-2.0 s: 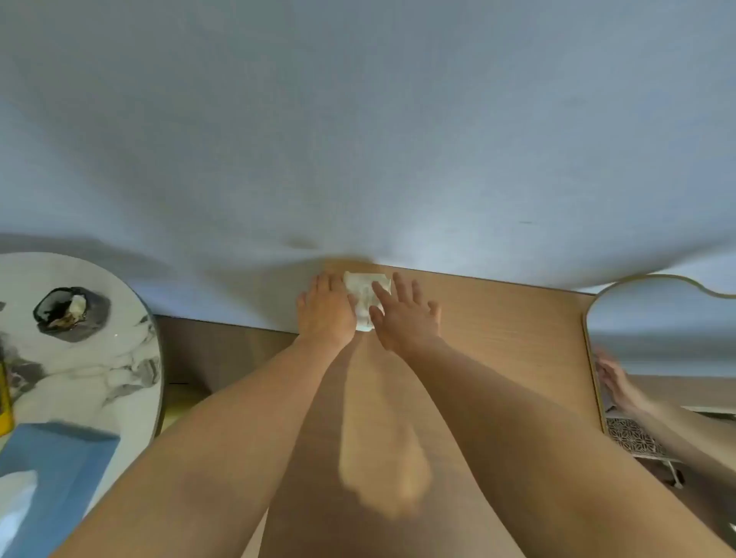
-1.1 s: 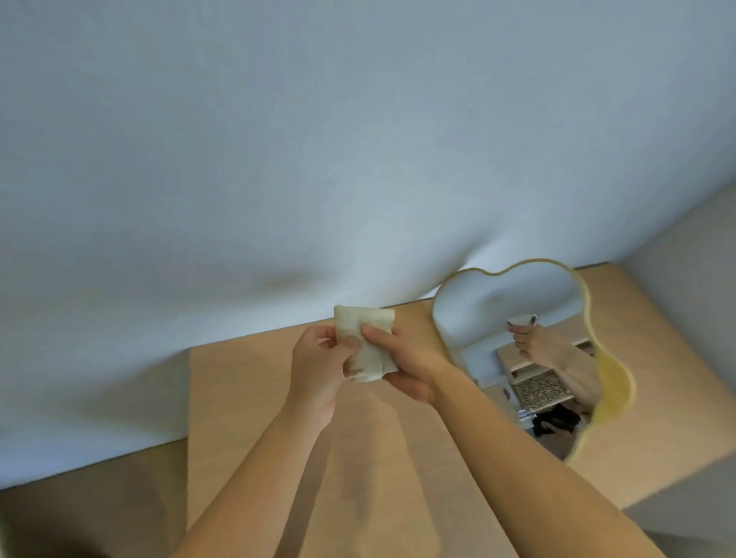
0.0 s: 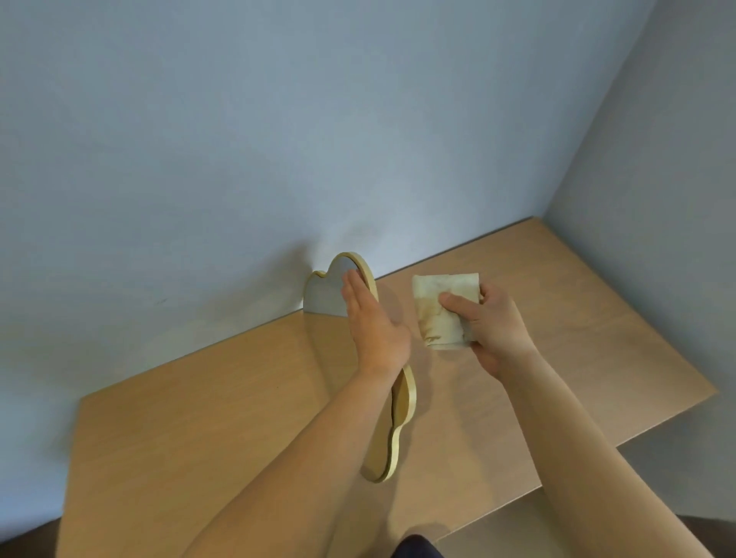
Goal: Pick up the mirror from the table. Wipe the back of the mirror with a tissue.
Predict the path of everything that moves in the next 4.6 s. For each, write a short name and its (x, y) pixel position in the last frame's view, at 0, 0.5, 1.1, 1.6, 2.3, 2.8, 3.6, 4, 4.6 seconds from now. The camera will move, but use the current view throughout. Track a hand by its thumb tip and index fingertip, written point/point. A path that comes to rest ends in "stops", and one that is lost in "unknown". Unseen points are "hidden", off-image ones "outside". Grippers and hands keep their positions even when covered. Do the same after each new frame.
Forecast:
cloud-shaped mirror with wooden back: (366, 362) (313, 376) (283, 394) (277, 399) (278, 397) (274, 397) (283, 397) (287, 404) (295, 415)
folded white tissue: (446, 311) (362, 367) (226, 451) (329, 441) (285, 465) (301, 434) (228, 439) (311, 429) (158, 395)
left hand: (382, 330)/(348, 274) (304, 351)/(275, 286) (212, 412)/(189, 370) (205, 427)/(183, 385) (205, 428)/(185, 385) (206, 428)/(184, 385) (203, 422)/(180, 383) (203, 423)/(180, 386) (145, 416)/(181, 392)
right hand: (442, 297)/(447, 288) (356, 354)/(366, 341) (208, 451)/(239, 428) (324, 438)/(345, 435) (277, 461)/(302, 453) (295, 431)/(318, 426) (223, 435)/(244, 432) (309, 420)/(324, 426) (154, 397)/(166, 377)

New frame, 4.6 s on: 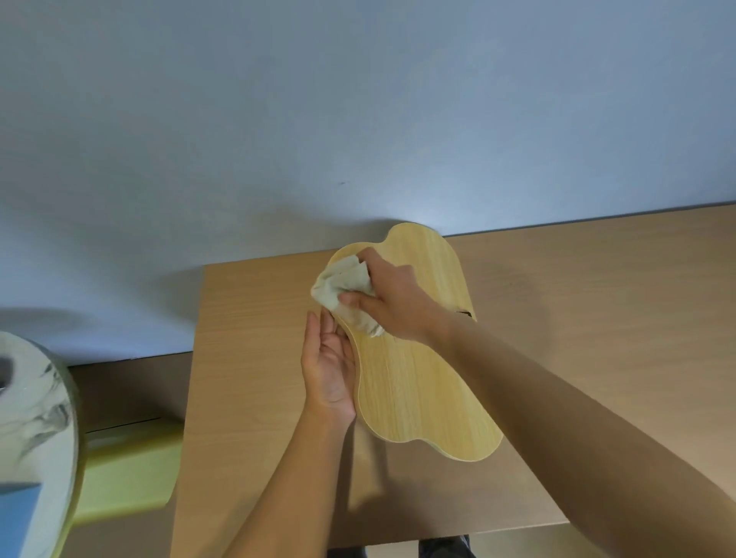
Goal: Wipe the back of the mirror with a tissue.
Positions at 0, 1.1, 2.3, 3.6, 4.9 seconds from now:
folded white tissue: (347, 293) (455, 252) (412, 271) (447, 244) (473, 289)
left hand: (320, 311)/(352, 295) (368, 341)/(349, 292) stops
right hand: (342, 295)/(350, 276) (454, 242)/(468, 248) (412, 261)/(423, 260) (449, 231)/(460, 235) (476, 276)/(488, 281)

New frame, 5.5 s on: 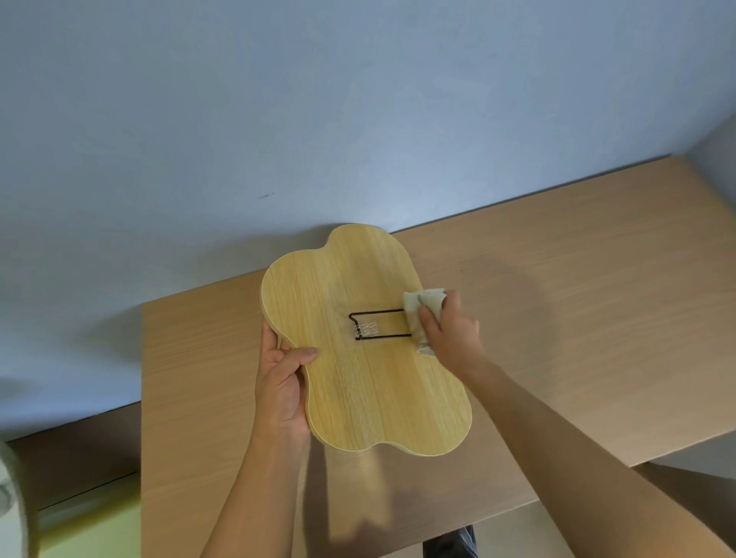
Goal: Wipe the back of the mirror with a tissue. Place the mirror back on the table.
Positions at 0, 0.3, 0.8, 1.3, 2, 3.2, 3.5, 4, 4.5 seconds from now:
cloud-shaped mirror with wooden back: (365, 341) (365, 339) (367, 337) (368, 339) (369, 337) (444, 317) (481, 311) (475, 309) (505, 303)
folded white tissue: (424, 316) (440, 303) (418, 317) (379, 313) (406, 292) (494, 296) (494, 267) (507, 286) (530, 273)
left hand: (321, 353)/(291, 300) (321, 353)/(293, 299) (324, 350)/(294, 296) (328, 348)/(297, 292) (327, 348)/(297, 291) (443, 300)/(406, 207) (489, 275)/(456, 179) (512, 269)/(482, 178) (551, 251)/(524, 163)
right hand: (423, 306)/(436, 310) (438, 291)/(453, 291) (422, 302)/(428, 305) (382, 298)/(390, 292) (408, 277)/(416, 273) (496, 286)/(502, 256) (496, 284)/(471, 270) (487, 300)/(474, 266) (515, 290)/(504, 259)

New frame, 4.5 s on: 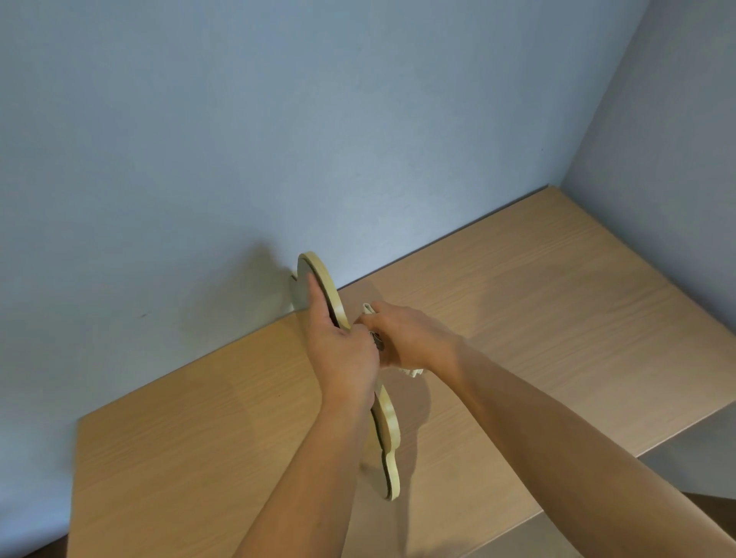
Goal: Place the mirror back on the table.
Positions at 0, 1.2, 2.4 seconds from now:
folded white tissue: (382, 341) (416, 272) (37, 455)
left hand: (361, 330)/(311, 264) (385, 263)/(400, 261) (22, 462)/(19, 461)
right hand: (368, 361)/(357, 332) (410, 254)/(410, 206) (31, 443)/(49, 437)

